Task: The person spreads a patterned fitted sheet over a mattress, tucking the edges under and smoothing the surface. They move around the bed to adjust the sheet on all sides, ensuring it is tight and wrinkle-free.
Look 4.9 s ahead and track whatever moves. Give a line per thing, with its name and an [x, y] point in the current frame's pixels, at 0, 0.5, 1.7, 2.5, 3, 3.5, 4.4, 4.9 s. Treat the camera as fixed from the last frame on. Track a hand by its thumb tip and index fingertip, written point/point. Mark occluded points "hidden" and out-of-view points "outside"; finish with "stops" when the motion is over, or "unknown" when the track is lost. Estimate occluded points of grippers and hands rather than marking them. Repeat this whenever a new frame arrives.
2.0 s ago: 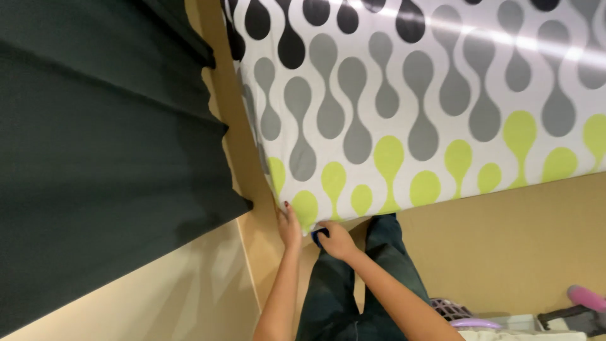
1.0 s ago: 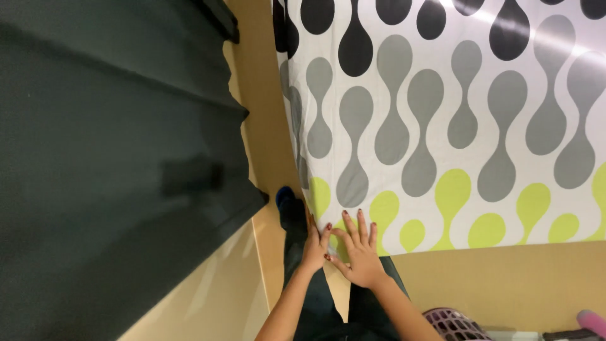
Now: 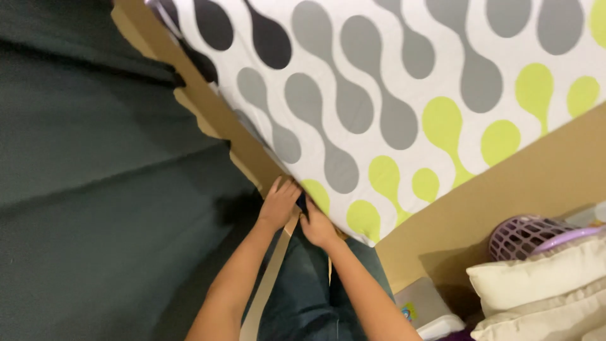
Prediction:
patterned fitted sheet: [388, 95] [377, 98] [314, 37] [327, 62] [321, 67] [308, 31] [333, 1] [319, 4]
left hand: [295, 206]/[301, 182] [296, 193]/[296, 185] [293, 193]/[305, 181] [303, 196]/[309, 182] [310, 195]/[312, 178] [302, 194]/[310, 179] [307, 238]/[314, 216] [298, 211]/[302, 192]
right hand: [299, 214]/[308, 190] [308, 199]/[310, 183] [300, 221]/[316, 204] [302, 208]/[312, 203] [299, 205]/[304, 200] [321, 226]/[320, 220] [343, 234]/[339, 234] [339, 228]/[335, 229]

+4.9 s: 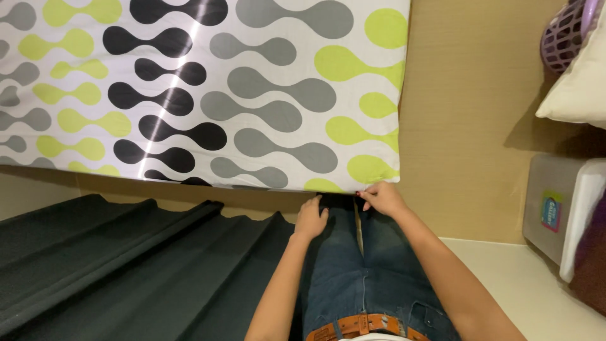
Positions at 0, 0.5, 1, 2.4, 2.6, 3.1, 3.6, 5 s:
patterned fitted sheet: [204, 95] [206, 97] [219, 79] [259, 105] [265, 107] [281, 101] [285, 102] [243, 83]
left hand: [326, 210]/[319, 196] [340, 220]/[334, 208] [338, 210]/[329, 199] [331, 204]/[333, 191] [293, 200]/[291, 188] [292, 197]/[288, 180] [301, 181]/[300, 172] [235, 182]/[238, 177]
right hand: [363, 194]/[364, 197] [368, 191]/[370, 195] [360, 197]/[363, 205] [333, 209]/[335, 186] [322, 208]/[325, 187] [300, 207]/[299, 183] [296, 198]/[302, 184] [253, 189]/[264, 180]

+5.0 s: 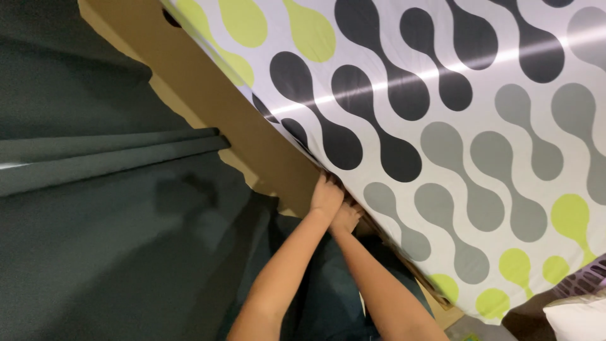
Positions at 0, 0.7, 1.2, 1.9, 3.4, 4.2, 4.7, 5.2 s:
patterned fitted sheet: [436, 123] [427, 128] [450, 131] [436, 122] [379, 73] [394, 39] [388, 66] [342, 68]
left hand: [337, 195]/[337, 189] [341, 198]/[342, 180] [344, 197]/[343, 182] [347, 198]/[341, 185] [280, 106]/[292, 102] [271, 112]/[269, 108] [279, 137]/[281, 125] [283, 139]/[286, 132]
right hand: [331, 205]/[345, 203] [353, 227]/[360, 207] [347, 220]/[350, 189] [354, 229]/[351, 199] [299, 155]/[307, 158] [292, 166]/[307, 144] [283, 171]/[297, 142] [275, 137]/[285, 135]

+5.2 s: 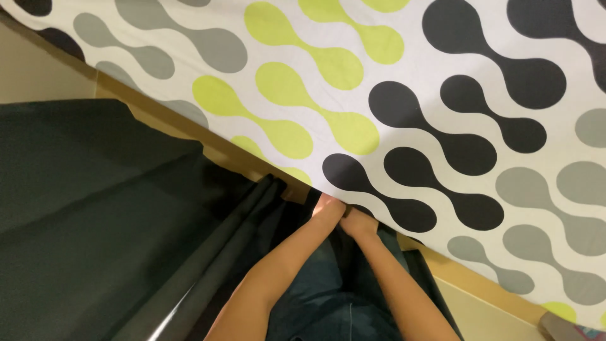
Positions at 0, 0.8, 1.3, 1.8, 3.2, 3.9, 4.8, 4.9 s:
patterned fitted sheet: [379, 114] [402, 116] [426, 98] [382, 92] outside [316, 5] stops
left hand: [342, 194]/[341, 183] [342, 198]/[343, 183] [335, 210]/[331, 189] [287, 184]/[283, 159] [278, 167]/[283, 150] [274, 164]/[283, 146] [289, 159]/[289, 147] [290, 149]/[286, 136]
right hand: [340, 211]/[346, 201] [354, 238]/[358, 208] [338, 227]/[334, 195] [290, 203]/[286, 166] [271, 176]/[277, 146] [268, 177]/[277, 148] [267, 172]/[278, 158] [262, 167]/[271, 155]

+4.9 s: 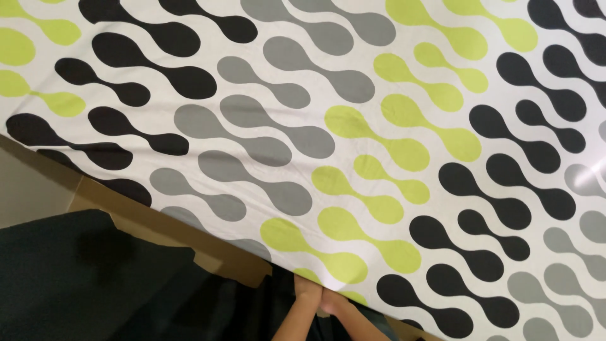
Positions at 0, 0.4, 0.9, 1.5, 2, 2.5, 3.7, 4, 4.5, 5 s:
patterned fitted sheet: [341, 152] [339, 149] [330, 167] [327, 161] [316, 155] [320, 144] [313, 106] [300, 123] [283, 137] [282, 138]
left hand: [322, 264]/[315, 250] [316, 280]/[313, 258] [285, 308]/[285, 275] [265, 259]/[266, 242] [274, 252]/[274, 234] [266, 263]/[266, 245] [196, 235]/[211, 227] [198, 233]/[215, 220] [212, 225]/[217, 211] [219, 235]/[222, 220]
right hand: [306, 289]/[309, 273] [313, 293]/[314, 279] [311, 304]/[311, 278] [279, 284]/[290, 254] [273, 274]/[281, 253] [261, 281]/[265, 276] [231, 257]/[242, 246] [237, 263]/[254, 245] [226, 250]/[245, 225] [244, 276]/[255, 249]

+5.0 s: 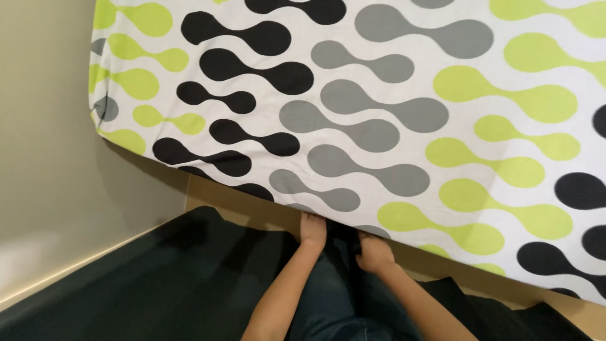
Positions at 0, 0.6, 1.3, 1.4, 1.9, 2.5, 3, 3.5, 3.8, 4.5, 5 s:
patterned fitted sheet: [369, 118] [399, 94] [391, 93] [390, 90] [384, 99] [387, 81] [384, 101] [375, 102] [380, 87] [345, 97] [309, 110]
left hand: [323, 222]/[322, 208] [321, 233]/[326, 219] [333, 226]/[335, 216] [337, 219]/[338, 206] [333, 228]/[334, 212] [287, 226]/[277, 213] [325, 234]/[317, 217] [313, 228]/[295, 209] [279, 228]/[278, 208] [271, 215]/[274, 213] [281, 194]/[283, 181]
right hand: [360, 259]/[363, 232] [342, 244]/[343, 222] [328, 240]/[336, 219] [328, 239]/[336, 216] [337, 235]/[338, 215] [351, 248]/[351, 225] [350, 247]/[352, 228] [328, 244]/[328, 221] [311, 237]/[321, 217] [287, 228]/[294, 225] [281, 225]/[292, 205]

